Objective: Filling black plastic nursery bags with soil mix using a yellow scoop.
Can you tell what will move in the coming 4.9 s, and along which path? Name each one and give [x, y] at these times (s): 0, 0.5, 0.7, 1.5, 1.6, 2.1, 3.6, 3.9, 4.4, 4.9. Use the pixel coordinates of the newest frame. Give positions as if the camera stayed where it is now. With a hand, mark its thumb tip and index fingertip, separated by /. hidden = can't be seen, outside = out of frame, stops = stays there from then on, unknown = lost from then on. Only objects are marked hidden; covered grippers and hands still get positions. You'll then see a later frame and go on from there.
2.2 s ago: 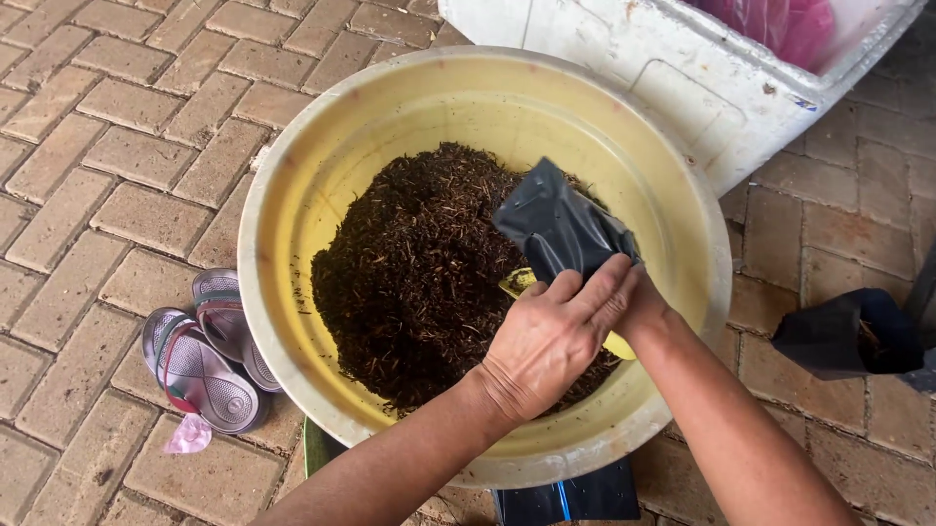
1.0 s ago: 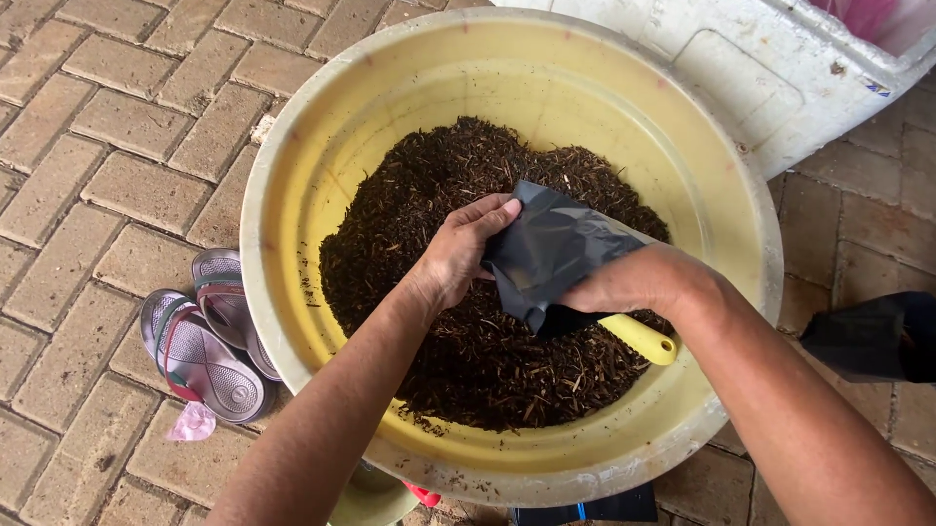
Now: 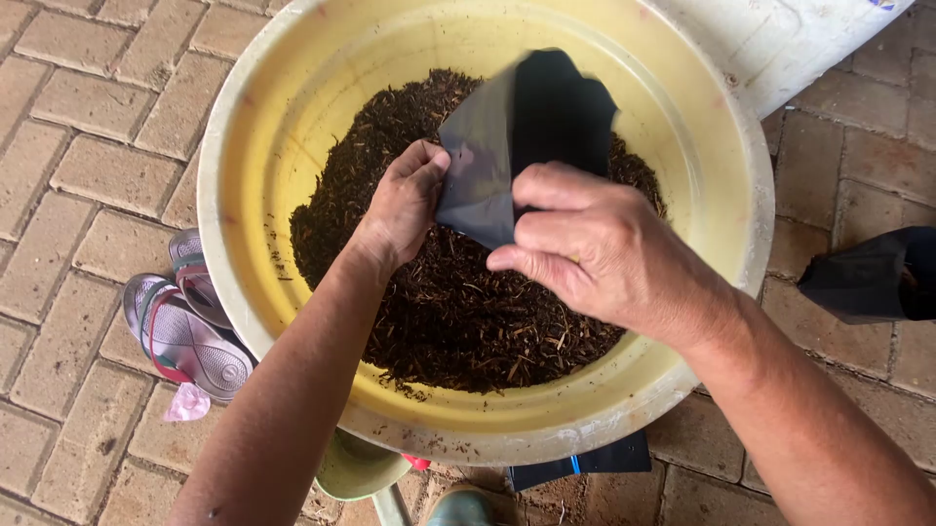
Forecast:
black plastic nursery bag: [524, 146] [544, 251] [522, 244] [463, 125] [448, 116] [368, 73] [426, 75] [445, 113] [375, 77] [399, 133]
yellow plastic scoop: hidden hidden hidden [573, 257] [574, 252] [584, 120] [542, 265] [549, 278] [541, 271] [627, 257]
left hand: [445, 154]/[454, 166] [463, 160]/[495, 176] [443, 149]/[496, 174] [378, 98]/[379, 109] [363, 104]/[364, 113] [291, 106]/[318, 96] [338, 100]/[355, 100] [349, 92]/[357, 100] [295, 91]/[298, 97] [317, 106]/[321, 116]
right hand: [494, 268]/[550, 268] [550, 255]/[536, 254] [512, 281]/[515, 249] [608, 292]/[626, 280] [616, 291]/[614, 273] [634, 132]/[602, 127] [564, 293]/[540, 278] [555, 298]/[544, 288] [546, 296]/[544, 284] [638, 288]/[635, 264]

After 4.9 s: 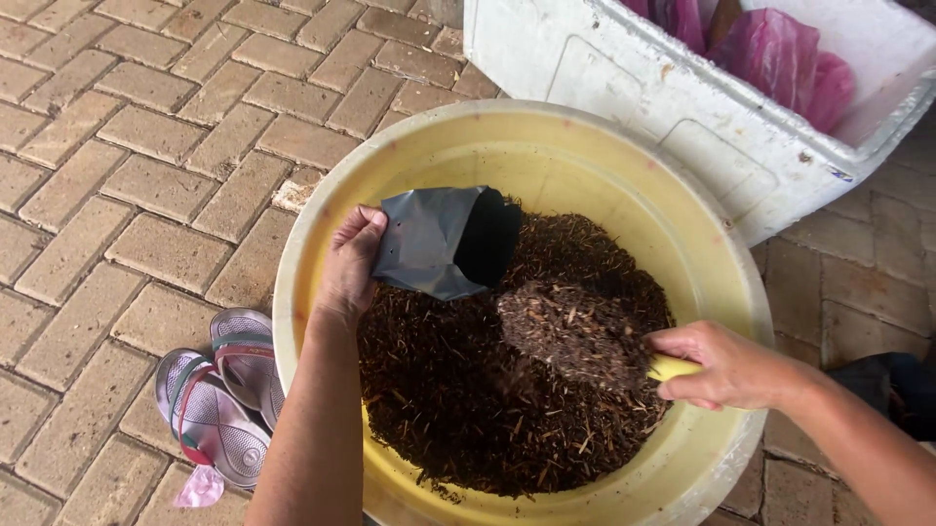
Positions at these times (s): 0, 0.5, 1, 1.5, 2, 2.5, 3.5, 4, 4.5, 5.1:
black plastic nursery bag: [446, 241] [474, 277] [496, 278] [504, 264] [517, 276] [513, 269] [473, 232] [444, 205] [408, 204] [500, 275]
yellow plastic scoop: [643, 362] [690, 344] [641, 323] [616, 279] [598, 264] [575, 234] [559, 354] [538, 372] [599, 362] [667, 275]
left hand: [381, 215]/[383, 224] [427, 234]/[425, 245] [442, 239]/[442, 250] [445, 245]/[444, 252] [454, 242]/[503, 254] [445, 242]/[493, 253] [410, 218]/[454, 217] [357, 206]/[417, 199] [323, 211]/[379, 196] [427, 228]/[477, 238]
right hand: [655, 392]/[649, 368] [695, 378]/[677, 325] [649, 354]/[660, 353] [618, 304]/[619, 288] [623, 291]/[613, 264] [671, 240]/[625, 229] [585, 371]/[576, 362] [549, 393]/[540, 380] [613, 387]/[598, 375] [689, 309]/[674, 272]

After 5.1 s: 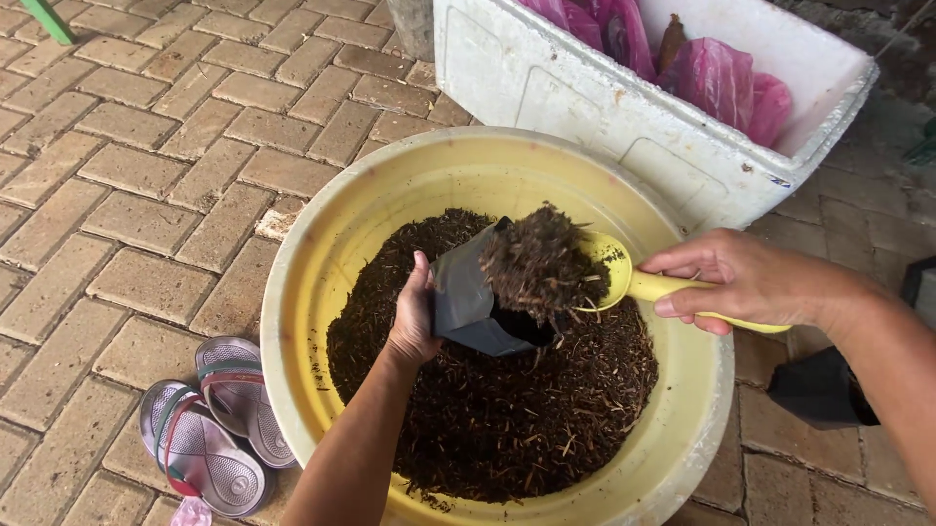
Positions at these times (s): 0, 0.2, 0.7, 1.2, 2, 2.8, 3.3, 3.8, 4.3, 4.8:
black plastic nursery bag: [483, 292] [488, 292] [489, 276] [497, 278] [507, 260] [499, 278] [521, 271] [584, 269] [514, 250] [607, 292]
yellow plastic scoop: [636, 283] [629, 279] [673, 243] [590, 365] stops
left hand: [411, 251]/[459, 259] [418, 254]/[469, 263] [409, 254]/[460, 262] [415, 254]/[465, 261] [419, 253]/[482, 267] [421, 269]/[460, 275] [443, 264]/[490, 276] [494, 256]/[532, 259] [426, 199]/[417, 181] [550, 255]/[535, 247]
right hand: [654, 313]/[641, 280] [647, 312]/[631, 275] [702, 309]/[696, 259] [553, 272]/[558, 272] [559, 252]/[573, 266] [525, 285]/[536, 276] [572, 269]/[587, 288] [656, 260]/[636, 259] [626, 260]/[632, 274] [663, 267]/[661, 275]

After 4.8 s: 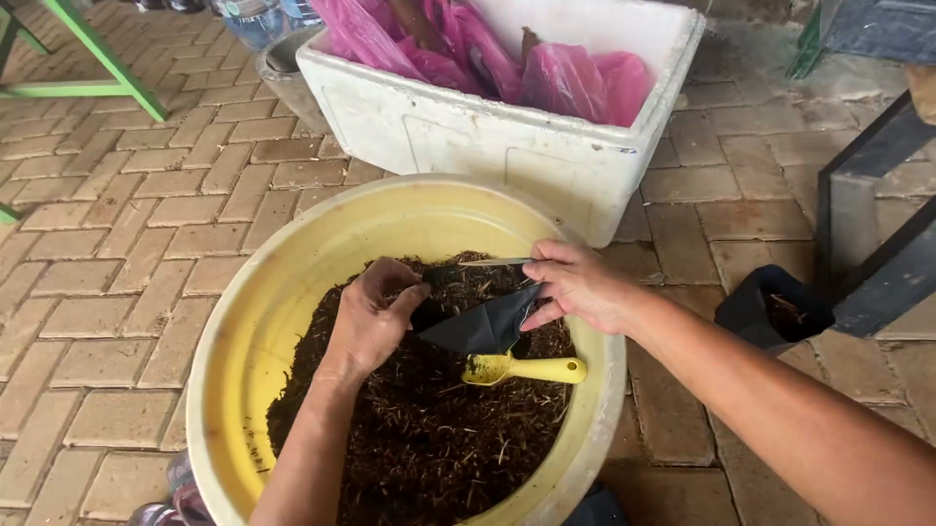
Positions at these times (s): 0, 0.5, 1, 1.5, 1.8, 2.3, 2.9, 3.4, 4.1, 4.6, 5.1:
black plastic nursery bag: [475, 304] [767, 292] [858, 419] [869, 379] [835, 368] [820, 351] outside outside outside [887, 374] [815, 380]
black nursery bag with soil: [772, 310] [772, 310] [772, 310] [772, 310] [772, 310] [772, 310] [772, 310] [811, 308] [838, 331] [828, 322] [828, 322]
left hand: [419, 288]/[412, 284] [566, 260]/[558, 274] [725, 398]/[714, 397] [729, 363]/[717, 372] [708, 358]/[696, 359] [706, 334]/[697, 348] [725, 338]/[755, 299] [764, 330]/[775, 328] [785, 340]/[804, 331] [763, 353]/[770, 334] [745, 329]/[760, 293]
right hand: [522, 267]/[528, 273] [669, 263]/[711, 277] [815, 412]/[818, 405] [821, 408]/[811, 422] [799, 410]/[786, 413] [778, 388]/[775, 402] [803, 353]/[838, 321] [852, 346]/[840, 350] [875, 369]/[867, 363] [879, 371]/[867, 361] [866, 356]/[872, 336]

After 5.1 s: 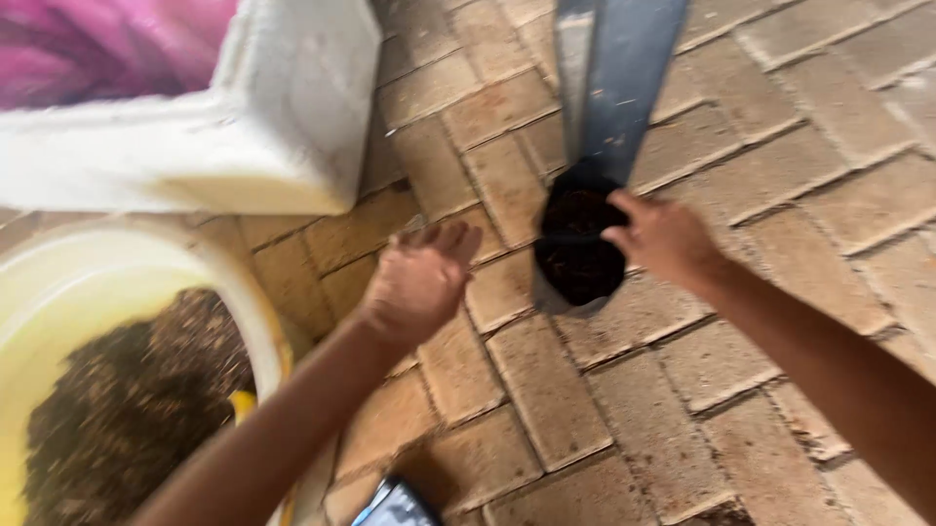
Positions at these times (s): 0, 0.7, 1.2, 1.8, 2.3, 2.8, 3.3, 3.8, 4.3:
bundle of black bags with blue tie: [395, 506] [395, 506] [395, 506] outside outside outside outside outside outside
left hand: [463, 272]/[468, 224] outside outside outside/[377, 518] outside outside outside outside outside
right hand: [610, 234]/[617, 206] outside outside/[390, 484] outside/[398, 509] outside/[406, 521] outside outside outside outside

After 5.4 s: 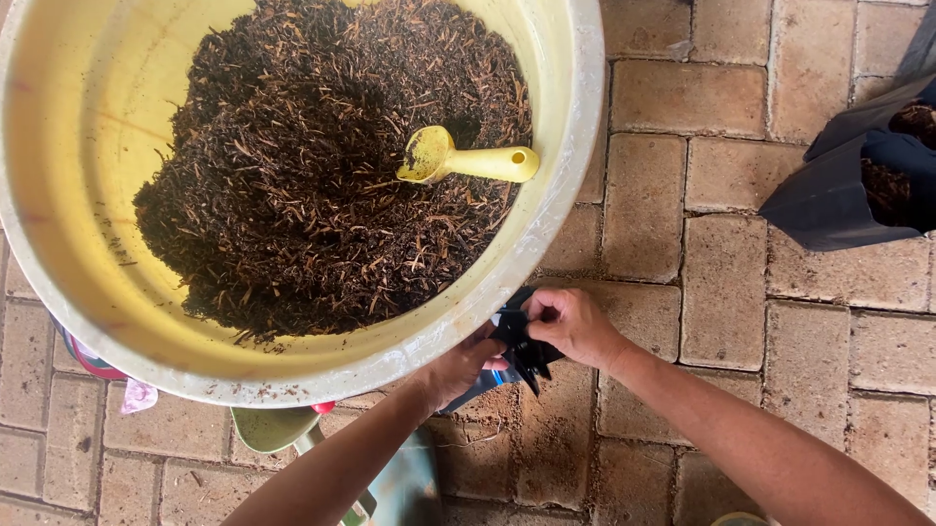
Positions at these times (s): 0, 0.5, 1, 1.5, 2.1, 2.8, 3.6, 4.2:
flat black plastic nursery bag: [524, 339] [521, 331] [514, 351] [508, 351] [563, 112] [401, 102] [431, 171] [383, 154]
bundle of black bags with blue tie: [494, 368] [497, 369] [522, 333] [508, 358] stops
left hand: [501, 356]/[503, 342] [509, 343]/[513, 330] [493, 366]/[494, 370] [494, 362]/[512, 352] [427, 79]/[416, 75] [419, 132]/[419, 121] [396, 151]/[393, 164] [370, 116]/[361, 130]
right hand: [530, 332]/[538, 331] [516, 343]/[529, 331] [537, 334]/[546, 337] [531, 321]/[534, 323] [747, 78]/[656, 75] [393, 132]/[394, 144] [447, 154]/[462, 173] [411, 135]/[396, 134]

